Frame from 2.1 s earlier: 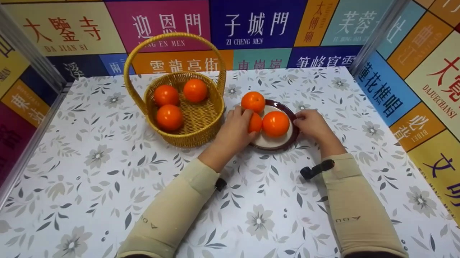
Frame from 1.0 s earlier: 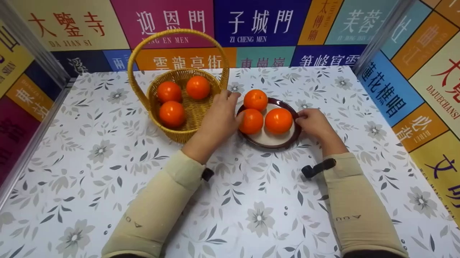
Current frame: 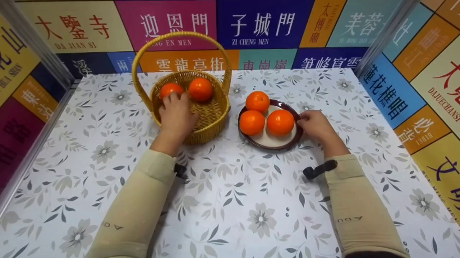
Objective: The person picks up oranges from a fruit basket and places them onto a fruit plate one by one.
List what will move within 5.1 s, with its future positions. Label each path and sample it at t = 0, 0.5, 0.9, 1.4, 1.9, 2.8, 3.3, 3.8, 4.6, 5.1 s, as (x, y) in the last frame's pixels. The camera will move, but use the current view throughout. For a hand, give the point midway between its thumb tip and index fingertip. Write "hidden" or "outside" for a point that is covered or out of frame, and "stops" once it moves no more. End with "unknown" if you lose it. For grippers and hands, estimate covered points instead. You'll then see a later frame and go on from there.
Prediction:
orange: (252, 123) (252, 123) (252, 123) (252, 123) (252, 123) (252, 123) (252, 123) (252, 123) (257, 120) (263, 117)
orange: (176, 114) (178, 114) (179, 113) (181, 112) (183, 111) (200, 104) (213, 103) (229, 109) (243, 120) (248, 124)
orange: (257, 102) (257, 102) (257, 102) (257, 102) (257, 102) (257, 102) (257, 102) (257, 102) (257, 102) (275, 100)
left hand: (197, 102) (191, 105) (191, 106) (193, 106) (194, 104) (210, 100) (224, 99) (240, 104) (255, 115) (259, 122)

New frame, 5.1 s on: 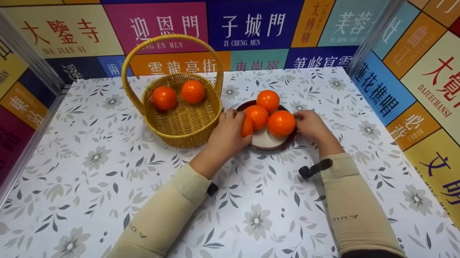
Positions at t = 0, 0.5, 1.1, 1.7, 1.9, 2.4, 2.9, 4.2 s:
orange: (256, 118) (259, 115) (256, 104) (252, 103) stops
orange: (268, 101) (279, 105) stops
left hand: (252, 123) (256, 122) (258, 120) (257, 119) (255, 119) (251, 117) (242, 108) (183, 89)

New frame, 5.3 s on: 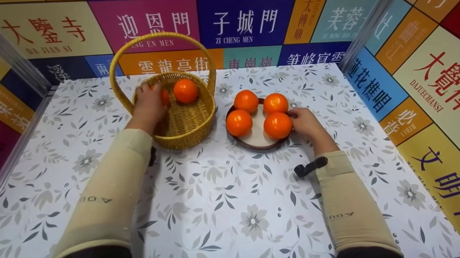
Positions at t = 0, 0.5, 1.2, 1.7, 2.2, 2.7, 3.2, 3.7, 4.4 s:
orange: (157, 98) (158, 102) (164, 105) (181, 101) (201, 103) (226, 108) (250, 124) (256, 133) (255, 134)
left hand: (170, 93) (169, 96) (177, 101) (193, 99) (212, 99) (237, 107) (260, 124) (266, 133) (265, 134)

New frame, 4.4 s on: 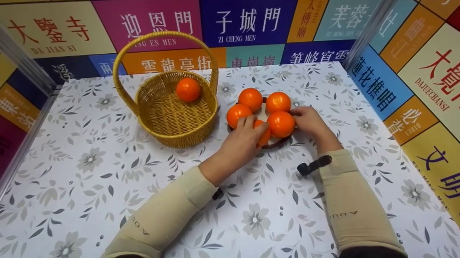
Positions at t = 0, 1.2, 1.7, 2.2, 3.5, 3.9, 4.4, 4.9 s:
left hand: (268, 133) (262, 134) (264, 123) (249, 98) (194, 65) (199, 79) stops

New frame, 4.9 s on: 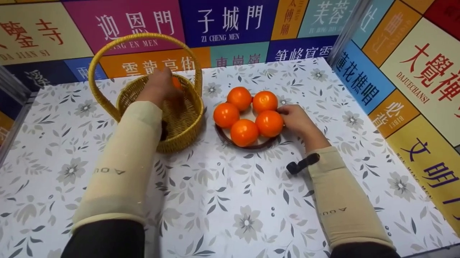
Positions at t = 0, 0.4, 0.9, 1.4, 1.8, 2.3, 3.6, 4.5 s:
orange: (169, 85) (166, 72) (168, 72) (196, 83) (217, 88) (239, 101) (251, 106) (250, 105)
left hand: (182, 80) (178, 66) (181, 66) (209, 77) (229, 83) (250, 97) (263, 100) (257, 103)

